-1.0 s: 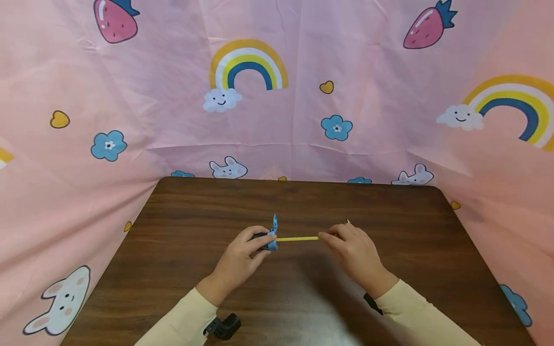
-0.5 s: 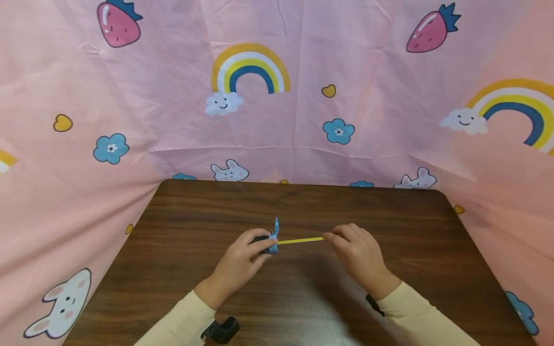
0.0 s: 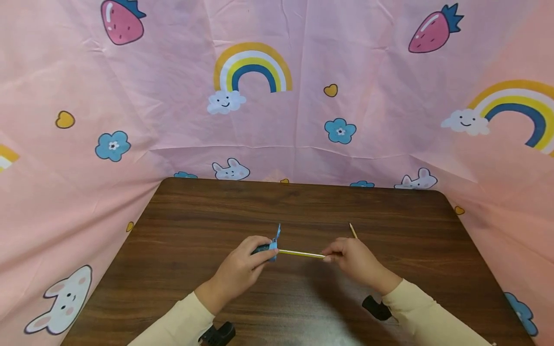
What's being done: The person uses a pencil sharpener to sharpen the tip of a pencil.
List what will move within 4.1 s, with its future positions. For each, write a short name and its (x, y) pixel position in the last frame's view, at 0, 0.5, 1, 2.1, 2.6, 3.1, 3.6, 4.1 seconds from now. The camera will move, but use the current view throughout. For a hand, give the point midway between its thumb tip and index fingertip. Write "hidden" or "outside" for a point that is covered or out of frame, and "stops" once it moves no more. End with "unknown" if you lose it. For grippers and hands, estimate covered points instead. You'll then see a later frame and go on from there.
blue flip-lid pencil sharpener: (269, 251) (266, 248) (264, 245) (263, 246) (261, 245) (264, 249) (263, 244) (260, 243)
yellow striped pencil: (303, 254) (300, 247) (300, 243) (299, 245) (296, 242) (298, 247) (298, 244) (293, 237)
left hand: (265, 256) (263, 253) (260, 249) (259, 251) (258, 249) (260, 253) (260, 249) (256, 244)
right hand: (313, 259) (310, 249) (322, 239) (313, 248) (311, 237) (310, 245) (309, 246) (311, 233)

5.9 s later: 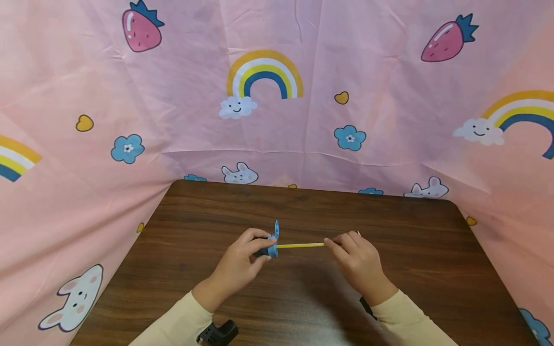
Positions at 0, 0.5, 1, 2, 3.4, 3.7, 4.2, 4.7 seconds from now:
yellow striped pencil: (303, 245) (308, 257) (301, 237) (308, 258) (304, 240) (304, 242) (302, 244) (305, 247)
right hand: (319, 239) (318, 262) (311, 235) (317, 264) (319, 236) (320, 235) (315, 244) (314, 252)

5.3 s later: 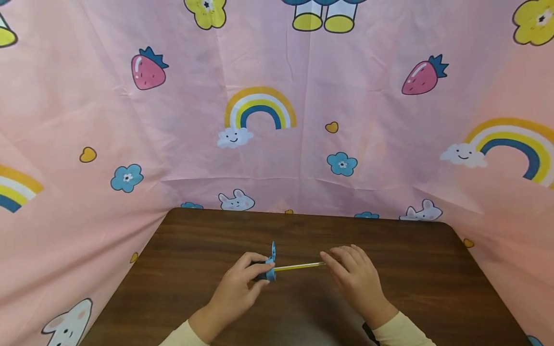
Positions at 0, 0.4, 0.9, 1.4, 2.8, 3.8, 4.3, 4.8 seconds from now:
yellow striped pencil: (300, 266) (301, 269) (300, 282) (297, 266) (302, 283) (299, 267) (298, 269) (301, 276)
left hand: (263, 273) (263, 275) (262, 282) (258, 274) (263, 287) (260, 277) stops
right hand: (315, 258) (317, 264) (311, 287) (305, 262) (312, 289) (316, 260) (310, 273) (316, 282)

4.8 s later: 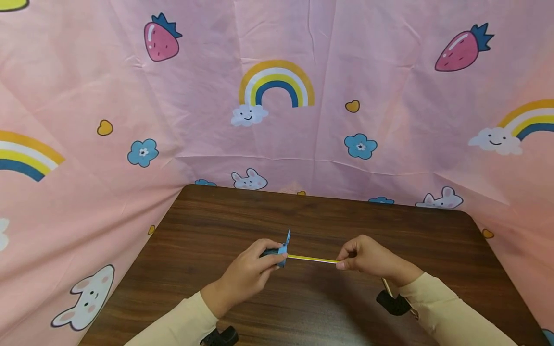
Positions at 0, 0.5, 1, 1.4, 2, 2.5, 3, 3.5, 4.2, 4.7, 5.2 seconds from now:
yellow striped pencil: (313, 259) (311, 247) (310, 252) (308, 257) (311, 251) (311, 249) (312, 255) (314, 251) (315, 250) (317, 260) (313, 251)
right hand: (328, 267) (320, 241) (323, 246) (316, 257) (318, 252) (325, 244) (319, 258) (321, 253) (331, 243) (324, 266) (323, 253)

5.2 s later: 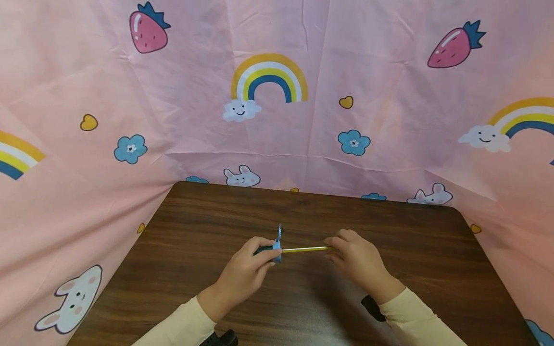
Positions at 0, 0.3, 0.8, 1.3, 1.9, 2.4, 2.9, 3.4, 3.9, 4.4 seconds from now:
yellow striped pencil: (306, 249) (306, 247) (306, 250) (306, 262) (304, 250) (306, 250) (310, 263) (305, 252) stops
right hand: (316, 251) (320, 242) (324, 243) (317, 268) (314, 246) (322, 244) (320, 271) (314, 246) stops

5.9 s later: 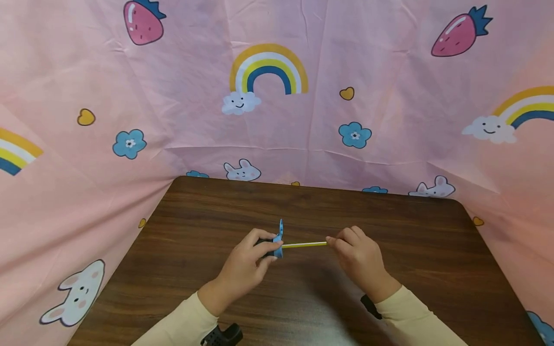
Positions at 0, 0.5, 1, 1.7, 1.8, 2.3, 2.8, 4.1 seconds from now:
right hand: (317, 240) (316, 253) (313, 235) (317, 246) (316, 252) (315, 239) (322, 237) (320, 240)

